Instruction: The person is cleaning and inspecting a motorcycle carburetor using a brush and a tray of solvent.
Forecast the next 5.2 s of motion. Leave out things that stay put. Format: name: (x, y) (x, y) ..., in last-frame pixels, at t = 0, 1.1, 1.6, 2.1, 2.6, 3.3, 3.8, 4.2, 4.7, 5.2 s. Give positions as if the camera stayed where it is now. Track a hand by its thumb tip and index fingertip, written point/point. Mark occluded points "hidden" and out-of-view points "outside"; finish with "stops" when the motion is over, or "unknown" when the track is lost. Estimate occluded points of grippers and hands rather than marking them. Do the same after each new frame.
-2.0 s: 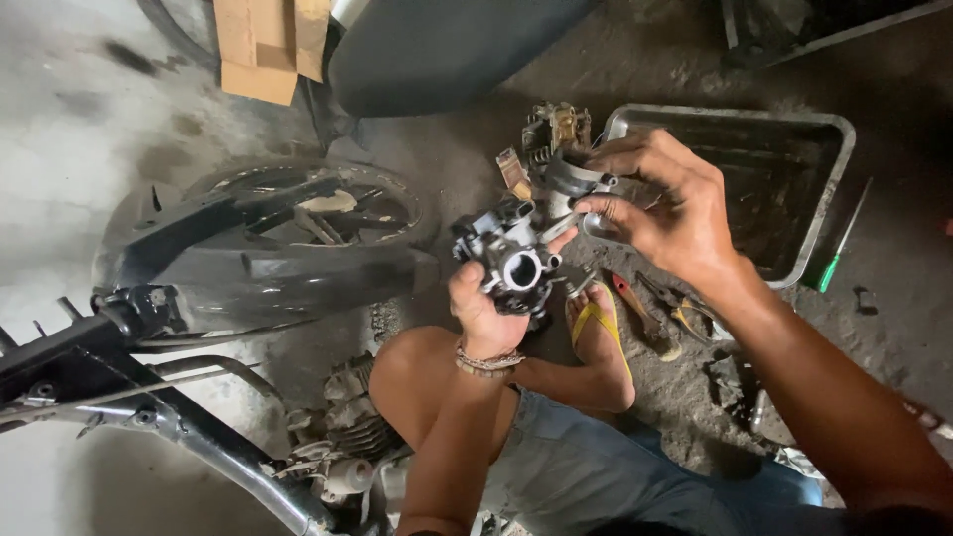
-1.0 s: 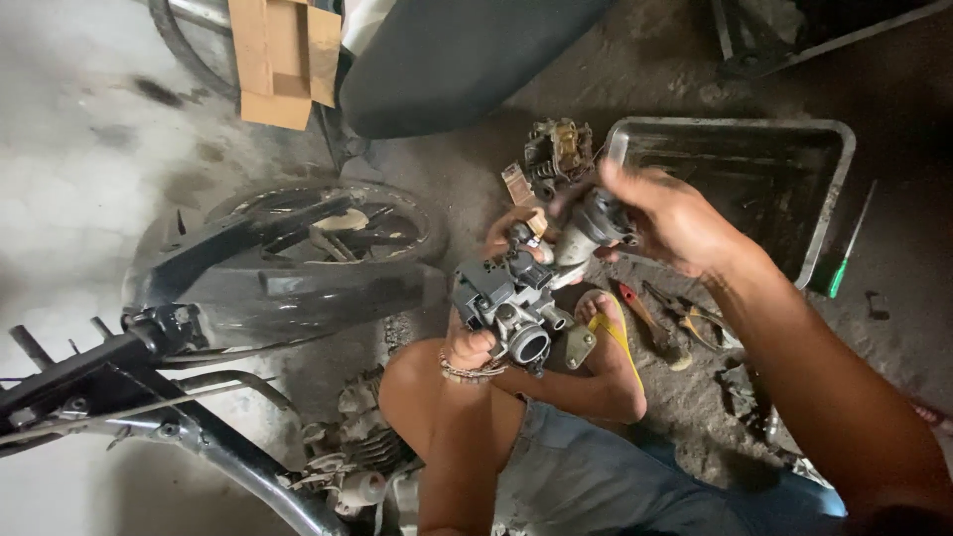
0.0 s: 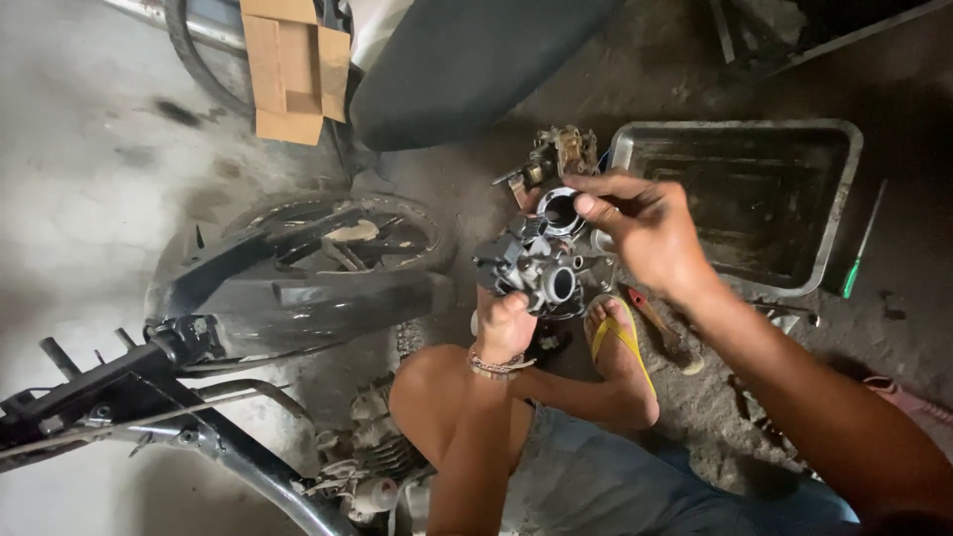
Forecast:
silver and black carburetor body: (535, 272) (513, 259) (515, 251) (512, 262) (548, 259) (508, 235) (505, 242) (511, 240) (519, 238) (528, 234)
curved metal intake pipe with rubber collar: (563, 213) (543, 211) (544, 208) (562, 183) (590, 174) (650, 131) (599, 210) (605, 201) (596, 219) (595, 213)
left hand: (524, 298)/(525, 211) (501, 272)/(496, 202) (494, 269)/(497, 215) (499, 275)/(500, 211) (548, 284)/(540, 217) (493, 253)/(494, 234) (501, 232)/(469, 205) (516, 240)/(459, 204) (543, 250)/(447, 206) (434, 255)/(466, 210)
right hand: (571, 198)/(566, 182) (552, 213)/(560, 192) (559, 222)/(567, 176) (567, 217)/(569, 159) (562, 200)/(580, 147) (623, 159)/(650, 123) (600, 244)/(592, 189) (609, 229)/(592, 188) (600, 246)/(581, 213) (601, 239)/(583, 206)

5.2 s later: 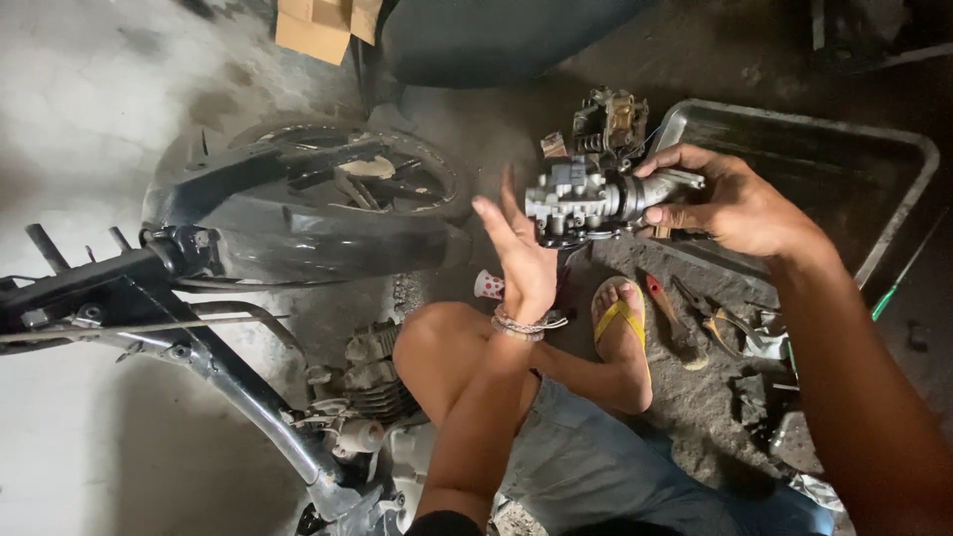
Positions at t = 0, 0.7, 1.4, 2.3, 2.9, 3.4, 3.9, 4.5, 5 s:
silver and black carburetor body: (573, 201) (575, 198) (561, 199) (550, 210) (535, 231) (517, 230) (530, 172) (560, 204) (570, 199)
curved metal intake pipe with rubber collar: (652, 191) (654, 191) (646, 200) (639, 218) (624, 258) (611, 249) (590, 183) (638, 205) (676, 206)
left hand: (473, 206)/(508, 164) (538, 205)/(494, 163) (584, 213)/(550, 165) (578, 238)/(538, 174) (564, 259)/(537, 185) (485, 214)/(519, 157) (454, 147)/(512, 110) (482, 176)/(546, 152) (514, 170)/(529, 208)
right hand: (653, 220)/(640, 181) (647, 216)/(640, 179) (631, 229)/(623, 191) (627, 257)/(618, 218) (603, 304)/(614, 235) (579, 290)/(610, 221) (591, 219)/(618, 98) (623, 266)/(626, 144) (640, 182)/(645, 158)

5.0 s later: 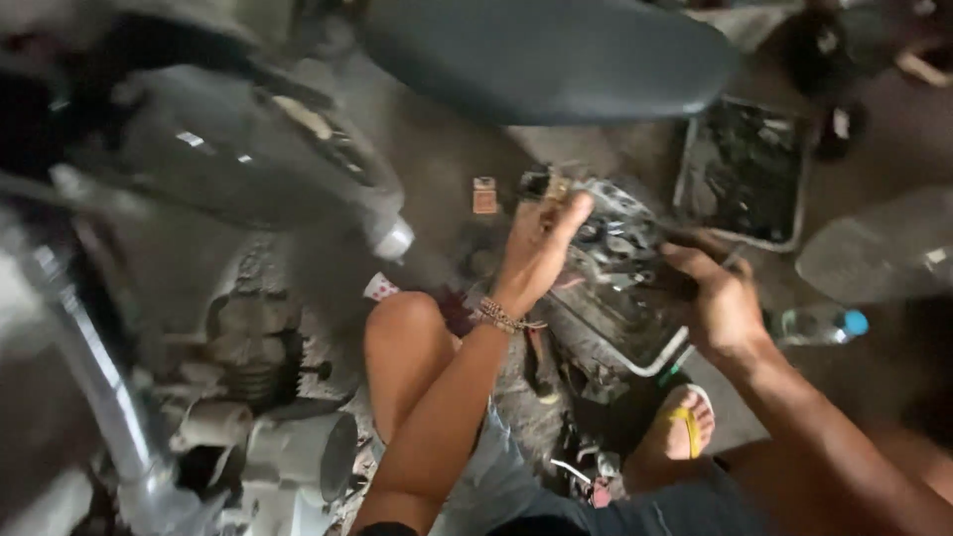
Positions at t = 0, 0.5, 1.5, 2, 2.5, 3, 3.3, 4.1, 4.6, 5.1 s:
silver and black carburetor body: (608, 238) (598, 234) (615, 232) (633, 215) (623, 212) (624, 225) (627, 222) (595, 269) (606, 276) (637, 247)
curved metal intake pipe with rubber collar: (677, 271) (656, 256) (684, 260) (697, 257) (698, 248) (693, 271) (693, 267) (659, 315) (669, 298) (694, 295)
left hand: (583, 198)/(555, 231) (579, 204)/(576, 178) (576, 200)/(606, 178) (548, 188)/(619, 135) (519, 191)/(572, 125) (551, 191)/(598, 126) (645, 214)/(635, 158) (626, 289)/(612, 243) (629, 274)/(625, 262) (644, 259)/(626, 178)
right hand: (667, 246)/(659, 231) (662, 210)/(629, 222) (643, 287)/(672, 238) (669, 281)/(707, 233) (666, 279)/(744, 219) (667, 310)/(732, 245) (666, 304)/(722, 244) (642, 329)/(664, 303) (676, 311)/(713, 281) (671, 316)/(697, 287)

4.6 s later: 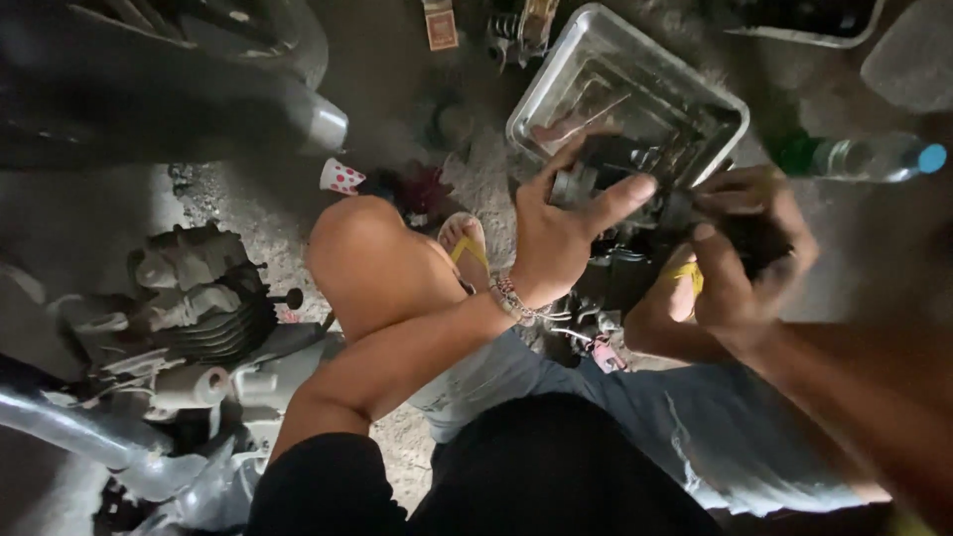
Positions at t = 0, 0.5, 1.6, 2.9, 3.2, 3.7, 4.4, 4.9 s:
silver and black carburetor body: (608, 186) (658, 162) (685, 25) outside outside outside outside outside
curved metal intake pipe with rubber collar: (700, 219) (741, 221) (790, 128) (749, 82) (751, 67) (742, 79) (741, 88) (722, 89)
left hand: (642, 189)/(635, 157) (669, 187)/(642, 27) (628, 41)/outside outside outside (481, 2)/outside (498, 10)/outside outside
right hand: (708, 228)/(777, 203) (701, 252)/(747, 209) (725, 113)/(781, 59) (679, 104)/(763, 38) (706, 84)/(746, 47) (728, 77)/(812, 17) (761, 60)/outside (657, 93)/(713, 88)

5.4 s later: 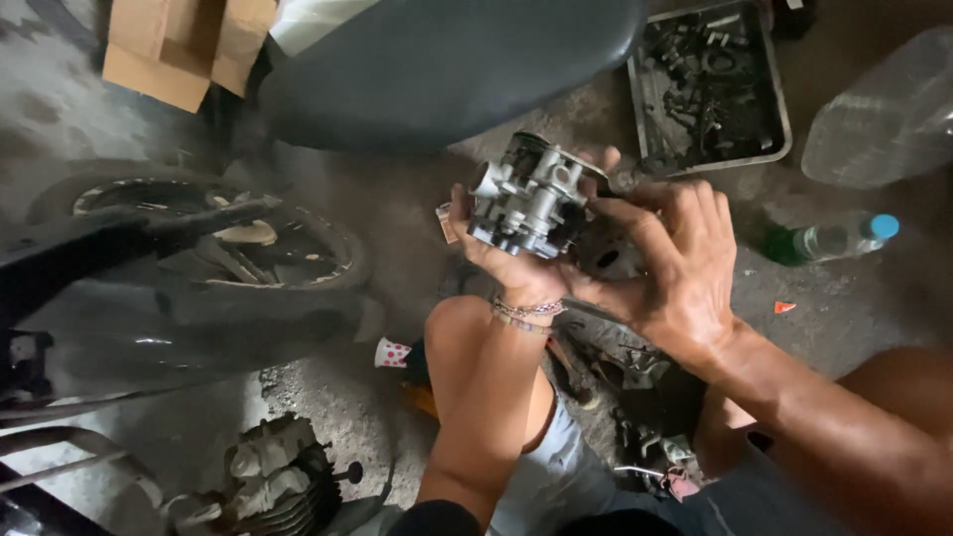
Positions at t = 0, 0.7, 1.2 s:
silver and black carburetor body: (526, 198) (525, 183) (558, 211)
curved metal intake pipe with rubber collar: (600, 246) (596, 224) (650, 253)
left hand: (458, 199)/(507, 173) (445, 216)/(454, 178) (535, 260)/(550, 127)
right hand: (561, 269)/(608, 205) (557, 259)/(600, 191) (621, 273)/(631, 248)

